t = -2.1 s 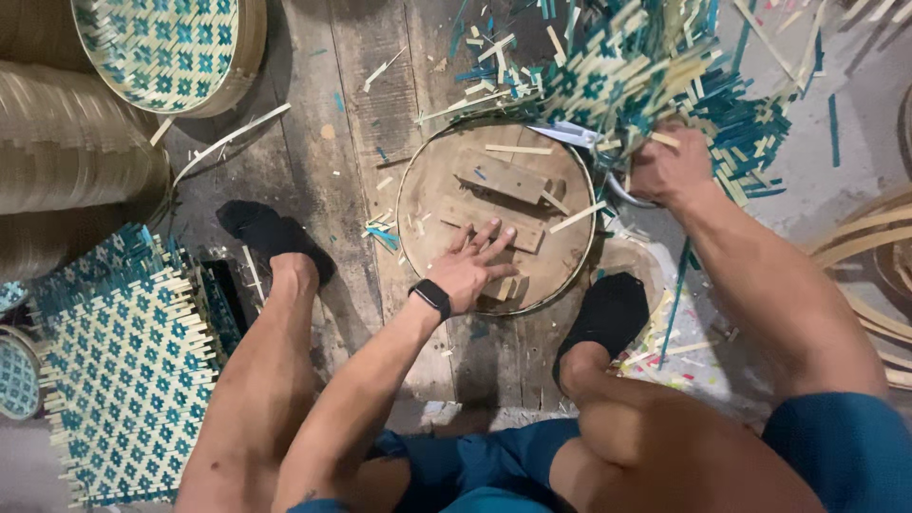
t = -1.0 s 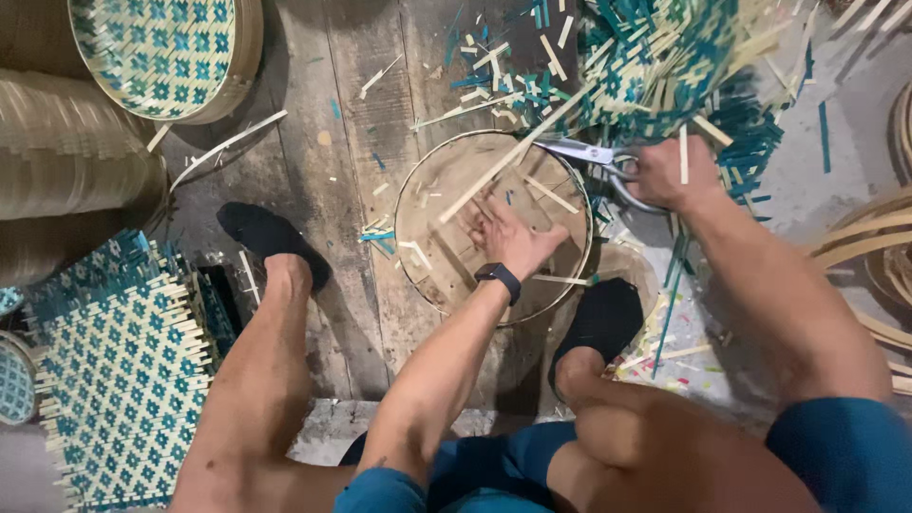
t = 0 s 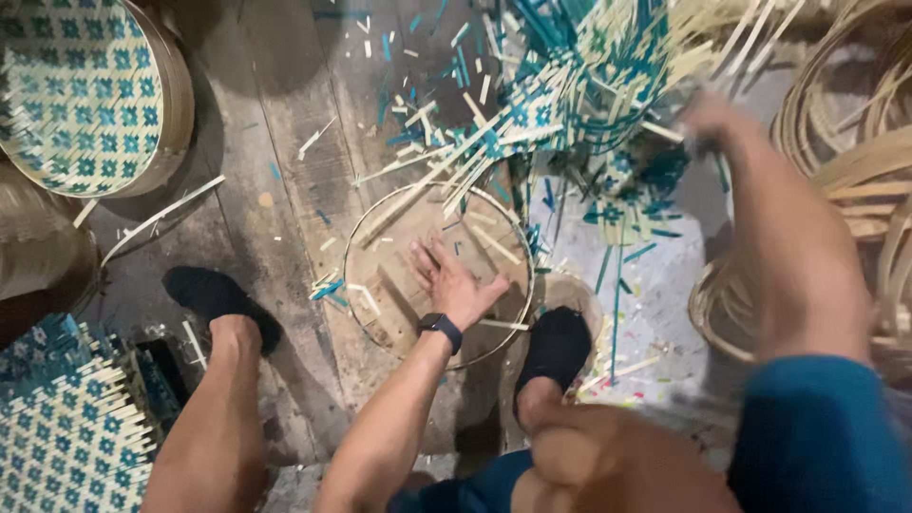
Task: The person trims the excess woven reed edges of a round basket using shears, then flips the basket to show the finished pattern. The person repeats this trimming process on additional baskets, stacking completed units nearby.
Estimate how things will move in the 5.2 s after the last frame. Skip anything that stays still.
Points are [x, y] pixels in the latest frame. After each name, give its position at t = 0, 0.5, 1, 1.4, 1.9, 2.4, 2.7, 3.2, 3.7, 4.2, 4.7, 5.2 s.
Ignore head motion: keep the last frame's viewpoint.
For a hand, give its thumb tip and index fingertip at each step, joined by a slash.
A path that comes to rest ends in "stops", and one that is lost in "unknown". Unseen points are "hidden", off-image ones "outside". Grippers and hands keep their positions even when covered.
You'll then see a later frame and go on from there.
metal shears: [690, 125] [654, 158] [638, 213] stops
bunch of woven reed offcuts: [591, 78] outside outside hidden hidden hidden hidden hidden hidden hidden hidden hidden
round wooden mold: [439, 275] [439, 275] [439, 275] [460, 286] [464, 270] [470, 252] [472, 249] [477, 238] [461, 236] [588, 302] [503, 243] [460, 233]
round woven basket: [439, 275] [439, 275] [459, 273] [458, 286] [462, 270] [468, 254] [470, 252] [474, 243] [427, 256] [403, 228] [344, 244] [454, 245]
left hand: [507, 278]/[428, 237] [487, 239]/[428, 208] [479, 178]/[474, 172] [481, 194]/[454, 187] [386, 230]/[381, 229] [408, 312]/[408, 316] [430, 325]/[427, 329] [464, 330]/[464, 332] [409, 340]/[377, 313] [311, 261]/[314, 236] [191, 261]/[228, 248] [339, 205]/[355, 216]
right hand: [668, 125]/[681, 116] [631, 184]/[648, 195] [532, 233]/[538, 223] [530, 245]/[539, 240] [550, 267]/[554, 265] [560, 258]/[567, 256] [561, 260]/[569, 258] [558, 279]/[566, 277] [453, 290]/[455, 261] [676, 327]/[624, 274] [557, 267]/[517, 255] [564, 284]/[539, 278]

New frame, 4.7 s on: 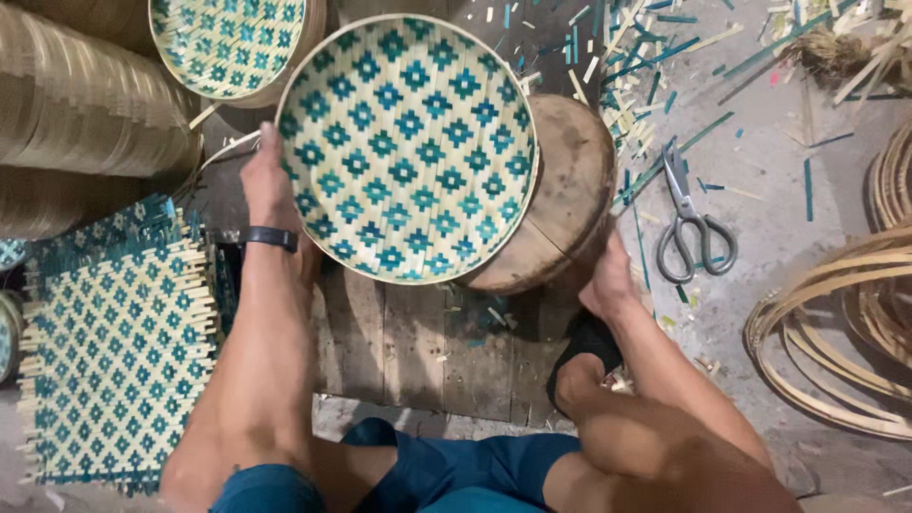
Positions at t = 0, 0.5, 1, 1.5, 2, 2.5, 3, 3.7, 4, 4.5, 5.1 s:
round wooden mold: [553, 192] [517, 176] [517, 176] [517, 176] [517, 176] [517, 176] [517, 176] [517, 176] [517, 176] [517, 176] hidden
round woven basket: [408, 150] [506, 181] [503, 177] [513, 165] [322, 17] outside outside [211, 12] stops
square teal and cream woven mat: [117, 359] [117, 359] [117, 359] [117, 359] [117, 359] [117, 359] [117, 359] [117, 359] [126, 347] [60, 331] [468, 119]
left hand: [266, 128]/[299, 131] [402, 127]/[412, 145] [574, 274]/[563, 230] [542, 295]/[562, 259] [366, 163]/[380, 134] [270, 60]/[274, 32] [269, 59]/[279, 38] [218, 160]/[189, 132] [214, 290]/[192, 291] outside [292, 136]/[303, 130]
right hand: [606, 216]/[565, 205] [601, 250]/[576, 242] [593, 264]/[586, 243] [655, 254]/[663, 241] [565, 276]/[571, 272] [582, 289]/[585, 280] [574, 277]/[575, 266] [582, 274]/[590, 272] [592, 274]/[607, 278] [620, 253]/[623, 254] [614, 151]/[622, 133]

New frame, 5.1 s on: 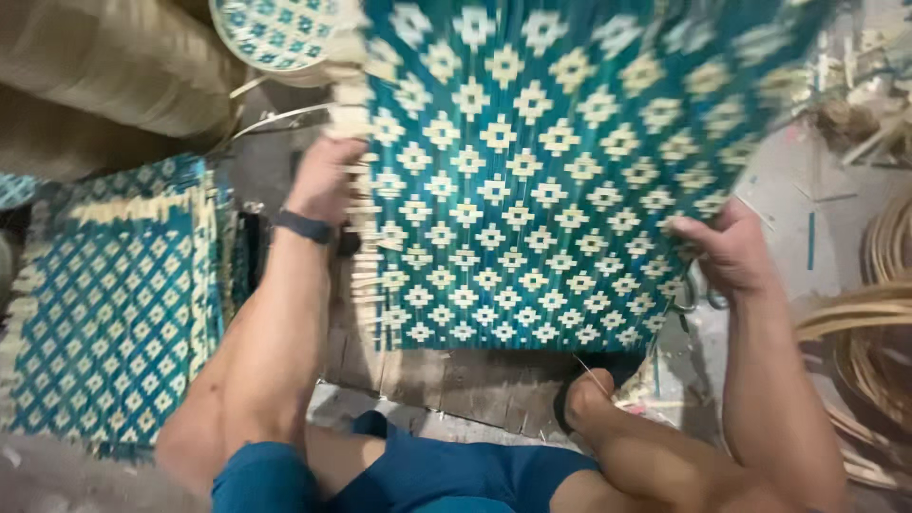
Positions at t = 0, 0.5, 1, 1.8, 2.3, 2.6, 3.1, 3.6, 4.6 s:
square teal and cream woven mat: [534, 164] [554, 198] [541, 183] [570, 188] stops
thin bamboo hoop: hidden hidden hidden outside [756, 356] [636, 360] [632, 347] [644, 309] [586, 157]
left hand: [358, 147]/[369, 144] [450, 183]/[436, 160] [505, 300]/[548, 238] [555, 262]/[576, 201] [584, 224]/[609, 218] [542, 169]/[526, 255] [534, 178]/[524, 253] [521, 167]/[530, 218] [410, 129]/[436, 162]
right hand: [671, 221]/[677, 205] [648, 221]/[654, 213] [629, 207]/[636, 203] outside [685, 220]/[783, 200] [557, 244]/[606, 231] [553, 232]/[595, 228] [590, 163]/[651, 190] [799, 147]/[749, 142]

